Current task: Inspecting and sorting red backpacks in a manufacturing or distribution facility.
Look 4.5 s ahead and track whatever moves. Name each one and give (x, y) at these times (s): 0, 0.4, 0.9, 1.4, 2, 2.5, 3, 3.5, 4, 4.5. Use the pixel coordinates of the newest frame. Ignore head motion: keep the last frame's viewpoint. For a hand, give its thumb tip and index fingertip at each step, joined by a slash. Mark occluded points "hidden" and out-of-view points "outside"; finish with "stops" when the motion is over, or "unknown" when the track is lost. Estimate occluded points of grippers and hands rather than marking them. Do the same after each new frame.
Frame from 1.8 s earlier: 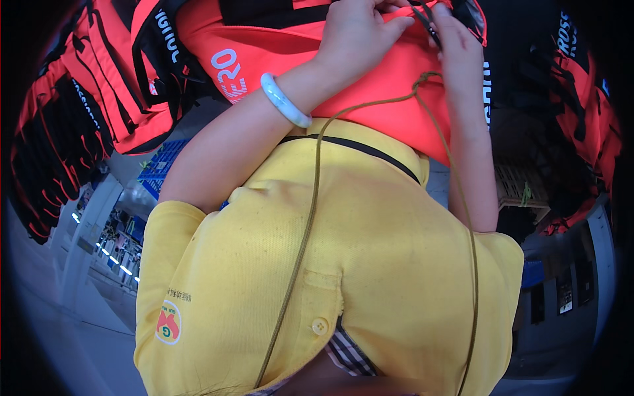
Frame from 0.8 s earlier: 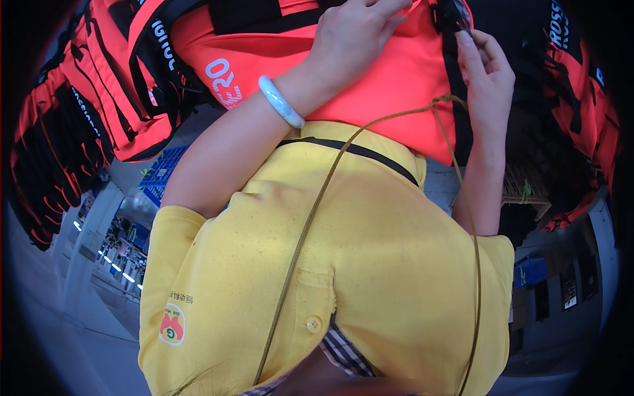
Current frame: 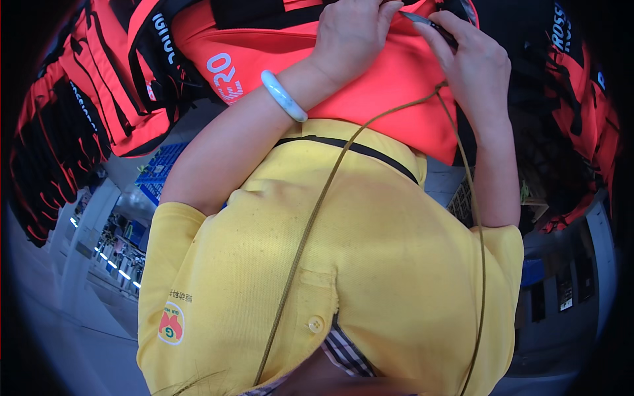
red and black backpack: (297, 54) (297, 54) (293, 60) (305, 50) (321, 53) (317, 41) (324, 30) (36, 279) (260, 4) hidden
black thread snips: (431, 27) (439, 33) (448, 47) hidden hidden hidden hidden hidden hidden hidden
left hand: outside outside (392, 11)/(390, 3) (391, 53)/(399, 33) (396, 81)/(399, 68) (226, 75)/(253, 70) (166, 54)/(133, 29) unknown
right hand: (417, 27)/(434, 18) (426, 32)/(439, 26) (434, 48)/(445, 38) (506, 88)/(504, 80) (430, 31)/(441, 30) (547, 89)/(540, 102) outside unknown

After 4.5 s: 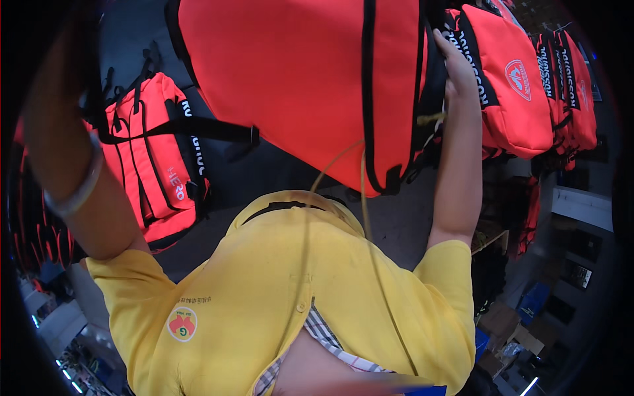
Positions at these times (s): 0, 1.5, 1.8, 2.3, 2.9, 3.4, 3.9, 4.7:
red and black backpack: (307, 69) (297, 94) (306, 122) (298, 132) (289, 135) (295, 132) (292, 99) (298, 114)
left hand: (78, 27)/outside (243, 118)/(249, 97) (239, 166)/(250, 167) (224, 172)/(230, 168) (227, 163)/(229, 175) (217, 192)/(218, 192) (228, 172)/(219, 160) (231, 160)/(250, 146)
right hand: (431, 31)/(422, 28) (359, 156)/(379, 133) (387, 150)/(362, 162) (382, 165)/(336, 171) (381, 175)/(341, 172) (363, 196)/(360, 196) (370, 175)/(381, 164) (366, 168)/(354, 145)

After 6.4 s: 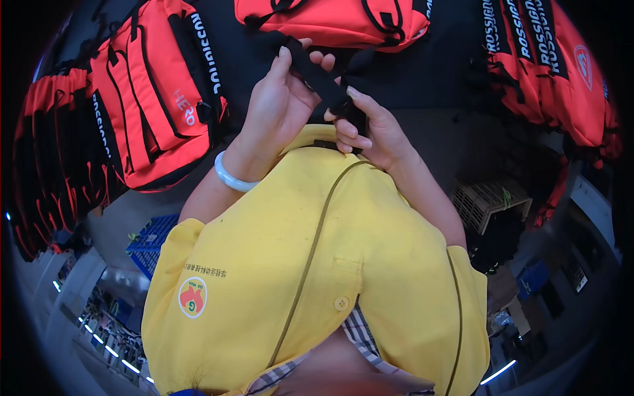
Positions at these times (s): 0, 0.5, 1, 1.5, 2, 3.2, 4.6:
red and black backpack: (332, 20) (333, 20) (332, 22) (332, 21) (337, 22) (340, 34) (332, 15)
black thread snips: hidden hidden hidden hidden (421, 142) (401, 138) (428, 138)
left hand: (283, 45)/(310, 39) (329, 82)/(347, 77) (352, 115)/(355, 99) (348, 118)/(353, 101) (355, 120)/(360, 104) (356, 137)/(364, 123) (275, 138)/(277, 128)
right hand: (356, 87)/(331, 115) (378, 85)/(351, 84) (363, 119)/(378, 120) (391, 161)/(397, 149) (415, 133)/(419, 118) (385, 139)/(402, 130) (417, 134)/(425, 132)

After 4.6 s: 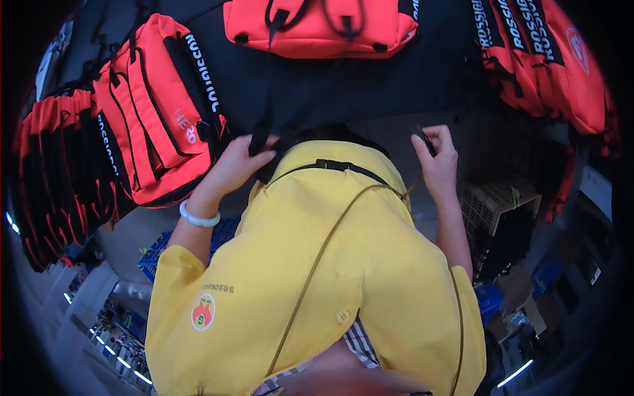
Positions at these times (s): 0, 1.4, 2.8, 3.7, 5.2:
red and black backpack: (319, 27) (318, 17) (315, 43) (331, 44) hidden
left hand: (273, 153)/(275, 143) (226, 29)/(196, 29) (261, 140)/(268, 141) (254, 106)/(249, 96) (549, 93)/(526, 52)
right hand: (414, 139)/(423, 136) (406, 47)/(415, 56) (327, 146)/(319, 126) (400, 87)/(407, 85) (574, 89)/(575, 88)

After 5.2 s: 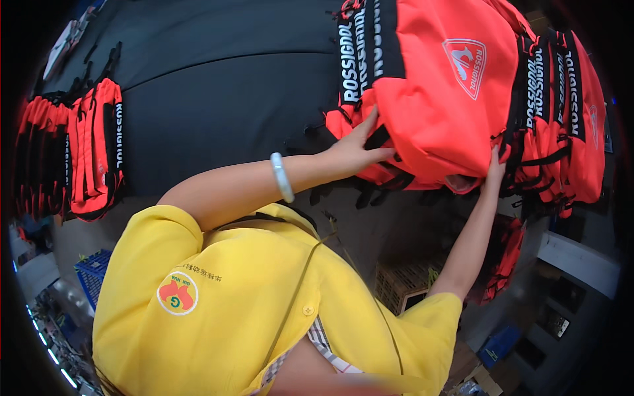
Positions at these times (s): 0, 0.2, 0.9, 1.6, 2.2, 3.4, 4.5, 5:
red and black backpack: (446, 89) (431, 79) (440, 61) stops
red and black backpack: (101, 147) (101, 147) (101, 147) (56, 69) (174, 121) (148, 120) (157, 125) (169, 120)
left hand: (393, 155)/(375, 110) (369, 158)/(357, 113) (97, 224)/(97, 230) unknown
right hand: (496, 146)/(502, 146) (484, 118)/(492, 115) (387, 197)/(387, 198) (121, 100)/(127, 83) (224, 98)/(230, 101) (117, 197)/(115, 201) (106, 178)/(113, 173) (131, 162)/(123, 151)

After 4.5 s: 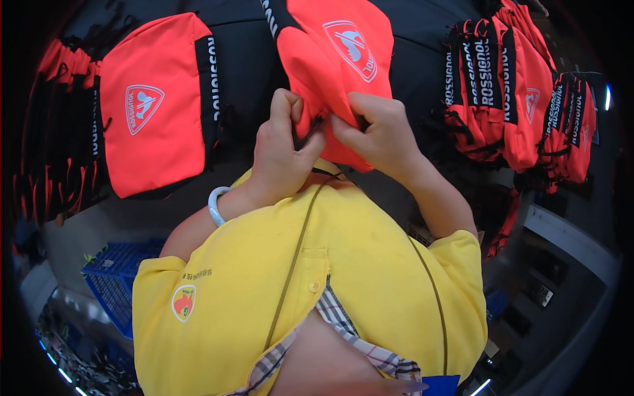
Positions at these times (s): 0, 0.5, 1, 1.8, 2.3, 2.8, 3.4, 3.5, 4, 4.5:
red and black backpack: (335, 74) (329, 73) (328, 76) (318, 80) (275, 90) (278, 88) (306, 22) (336, 14) (357, 12) outside
left hand: (322, 132)/(299, 113) (258, 129)/(240, 114) (257, 84)/(282, 84) (247, 105)/(264, 100) (182, 134)/(192, 128) (175, 132)/(189, 126) (173, 49)/(178, 40) (207, 17)/(213, 18) (223, 5)/outside outside
right hand: (335, 123)/(351, 119) (374, 112)/(392, 98) (320, 153)/(335, 154) (392, 119)/(363, 107) (404, 134)/(367, 110) (396, 142)/(372, 120) (455, 56)/(448, 51) (471, 50)/(463, 44) (474, 49)/(462, 43) (483, 25)/(462, 18)

